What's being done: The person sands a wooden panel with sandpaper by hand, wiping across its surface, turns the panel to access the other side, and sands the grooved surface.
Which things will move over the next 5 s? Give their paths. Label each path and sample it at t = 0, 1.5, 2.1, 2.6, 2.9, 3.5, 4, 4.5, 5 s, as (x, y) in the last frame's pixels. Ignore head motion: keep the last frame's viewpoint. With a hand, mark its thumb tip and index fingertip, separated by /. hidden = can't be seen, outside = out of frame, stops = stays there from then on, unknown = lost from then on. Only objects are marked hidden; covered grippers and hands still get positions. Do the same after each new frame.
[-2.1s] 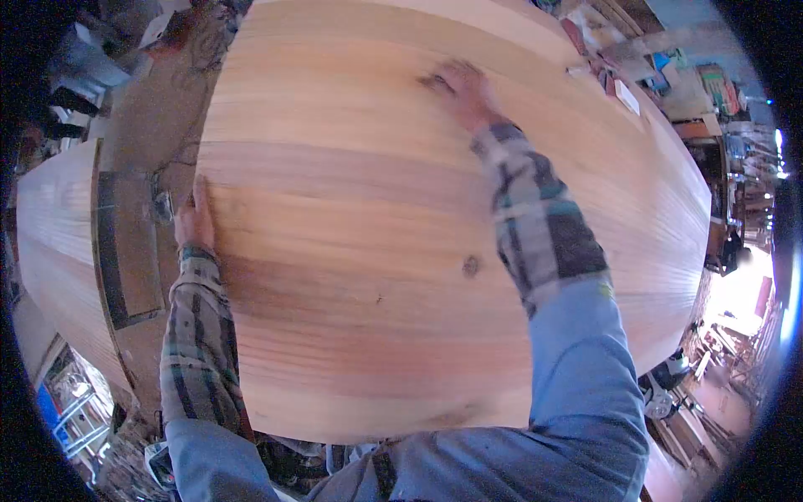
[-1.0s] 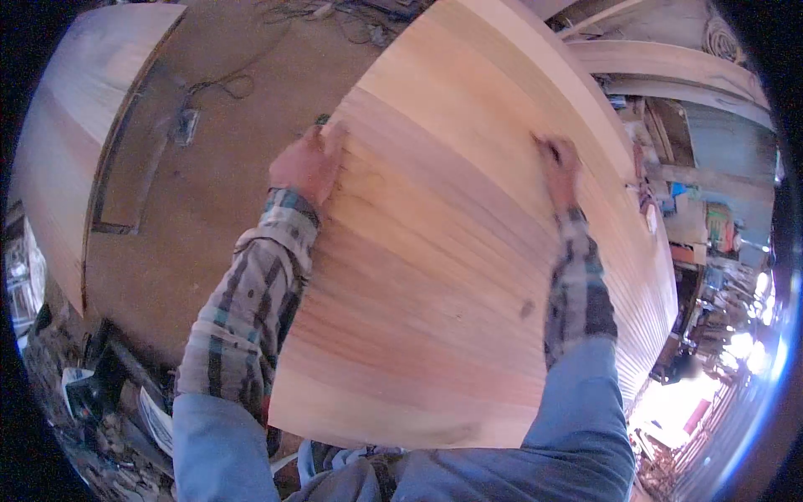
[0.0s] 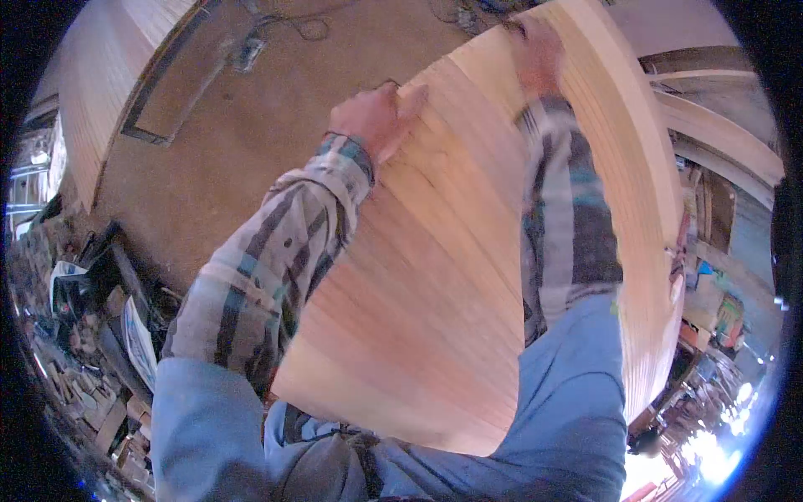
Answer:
folded reddish-brown sandpaper: (517, 29) (606, 136) (524, 23) (544, 39) (625, 194) (550, 37) (495, 479) (407, 467) (422, 495)
left hand: (422, 96)/(389, 102) (421, 97)/(385, 102) (415, 94)/(383, 95) (412, 90)/(381, 87) (415, 96)/(378, 91) (419, 92)/(381, 93) (460, 358)/(476, 329) (406, 469)/(411, 459) (420, 498)/(426, 488)
right hand: (516, 31)/(519, 25) (597, 131)/(599, 126) (522, 24)/(525, 18) (542, 46)/(546, 40) (619, 187)/(618, 179) (555, 45)/(557, 38) (509, 468)/(505, 465) (415, 481)/(419, 467) (430, 496)/(433, 487)

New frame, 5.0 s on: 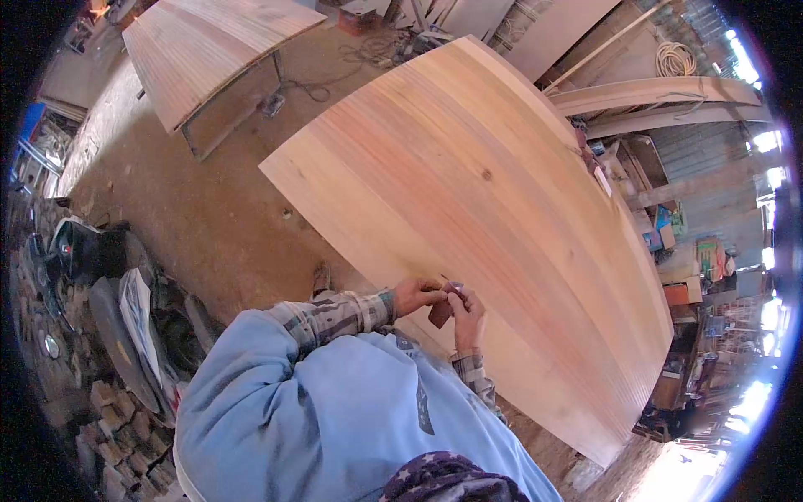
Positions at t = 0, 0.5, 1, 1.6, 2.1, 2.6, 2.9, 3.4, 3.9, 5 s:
folded reddish-brown sandpaper: (445, 305) (428, 184) (456, 207) (420, 166) (346, 103) (336, 95) (395, 154) (384, 145) (339, 109) (328, 111)
left hand: (444, 295)/(447, 295) (320, 168)/(316, 163) (291, 142)/(281, 140) stops
right hand: (453, 296)/(453, 287) (421, 181)/(422, 182) (450, 204)/(450, 199) (411, 161)/(411, 158) (345, 109)/(346, 106) (336, 100)/(338, 96) (387, 151)/(387, 149) (375, 144)/(377, 141) (336, 112)/(339, 110) (327, 116)/(331, 113)

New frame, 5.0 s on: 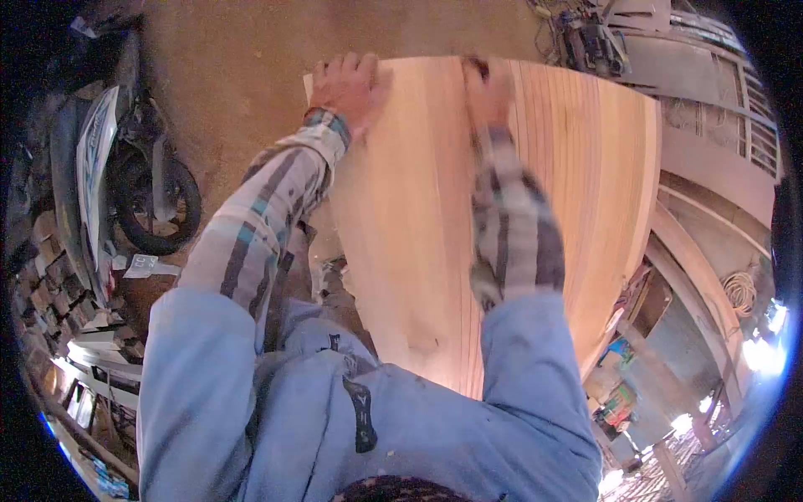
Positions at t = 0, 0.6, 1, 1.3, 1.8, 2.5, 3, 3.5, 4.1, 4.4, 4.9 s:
folded reddish-brown sandpaper: (478, 67) (489, 212) (491, 246) (491, 259) (483, 256) (483, 276) (472, 71) (477, 393) (475, 363) (474, 336) (473, 392)
left hand: (386, 74)/(370, 56) (386, 76)/(370, 58) (386, 76)/(371, 57) (386, 76)/(370, 56) (386, 79)/(369, 54) (387, 76)/(368, 55) (388, 77)/(368, 59) (396, 199)/(396, 168) unknown
right hand: (470, 74)/(477, 71) (480, 203)/(482, 198) (482, 237)/(485, 233) (482, 249)/(486, 242) (479, 242)/(483, 240) (479, 257)/(481, 258) (466, 75)/(471, 72) (473, 386)/(478, 384) (466, 363)/(471, 357) (470, 339)/(475, 330) (468, 378)/(472, 374)

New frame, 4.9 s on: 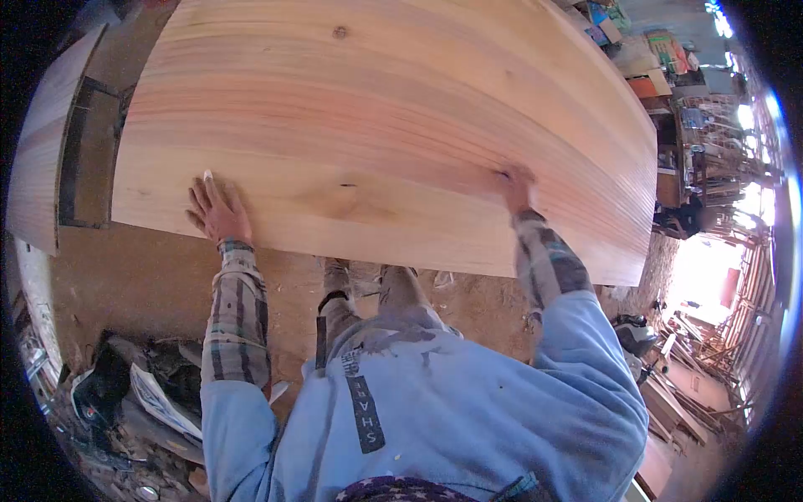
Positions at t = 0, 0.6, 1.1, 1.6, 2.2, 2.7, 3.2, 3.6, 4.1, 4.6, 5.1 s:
folded reddish-brown sandpaper: (504, 174) (477, 164) (477, 161) (583, 190) (580, 181) (498, 137) (430, 110) (543, 156) (402, 95) (430, 106) (534, 149)
left hand: (228, 185)/(206, 172) (345, 205)/(314, 197) (384, 205)/(355, 193) (380, 205)/(353, 193) (375, 207)/(350, 195) (377, 208)/(351, 197) (376, 207)/(349, 197) (375, 206)/(350, 197) (375, 209)/(349, 199) (371, 211)/(345, 200) (296, 203)/(267, 195)
right hand: (479, 172)/(479, 165) (492, 160)/(481, 153) (484, 167)/(478, 158) (576, 191)/(576, 187) (576, 184)/(575, 176) (502, 147)/(493, 136) (436, 118)/(426, 106) (537, 154)/(531, 149) (405, 101)/(401, 96) (427, 109)/(424, 103) (525, 149)/(522, 143)

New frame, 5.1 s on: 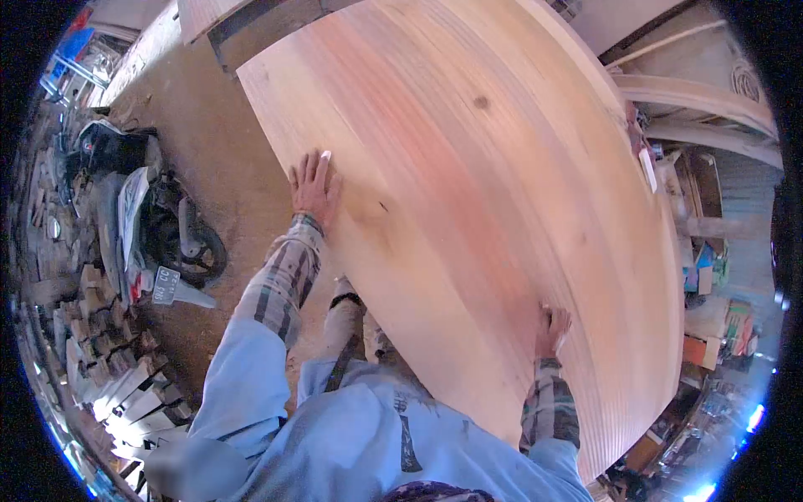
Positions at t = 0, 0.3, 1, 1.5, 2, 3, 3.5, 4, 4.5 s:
folded reddish-brown sandpaper: (548, 315) (492, 203) (343, 11) (455, 143) (578, 414) (277, 209) (167, 85) (188, 34) outside
left hand: (341, 182)/(330, 158) (333, 178)/(324, 154) (333, 175)/(332, 159) (338, 181)/(334, 160) (381, 233)/(372, 206) (263, 194)/(275, 183) (163, 84)/(169, 81) (180, 39)/(185, 40) outside
right hand: (541, 308)/(543, 302) (489, 203)/(490, 201) (340, 15)/(343, 13) (458, 155)/(455, 144) (578, 405)/(577, 407) (275, 209)/(280, 208) (164, 79)/(168, 78) (185, 30)/(191, 30) outside

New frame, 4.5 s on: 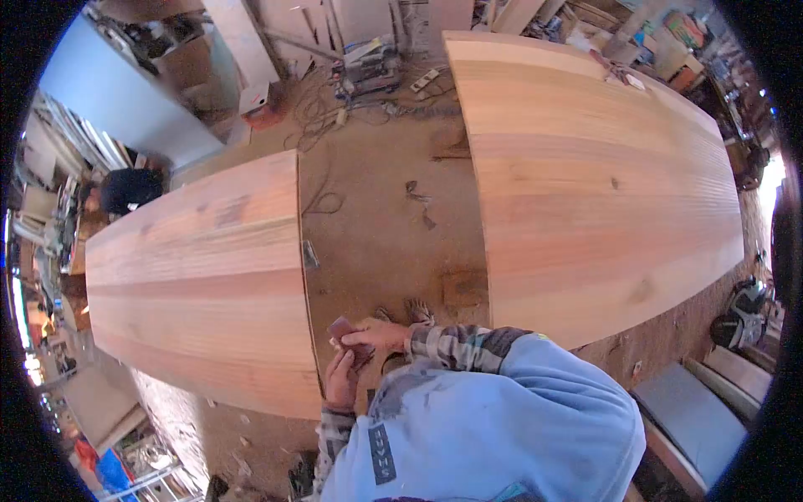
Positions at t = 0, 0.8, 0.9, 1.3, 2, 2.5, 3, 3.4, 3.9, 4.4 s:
folded reddish-brown sandpaper: (349, 339) (460, 88) (476, 82) (547, 81) (543, 79) (548, 83) (517, 78) (490, 75) (479, 74) (485, 76)
left hand: (349, 350)/(357, 340) (453, 100)/(462, 113) (462, 89)/(468, 103) (473, 22)/(473, 28) (549, 50)/(553, 42) stops
right hand: (344, 343)/(339, 346) (462, 83)/(452, 86) (478, 76)/(469, 78) (540, 77)/(541, 86) (542, 77)/(541, 81) (546, 79)/(547, 86) (587, 78)/(586, 85) (493, 75)/(498, 80) (481, 74)/(485, 78) (487, 75)/(489, 80)

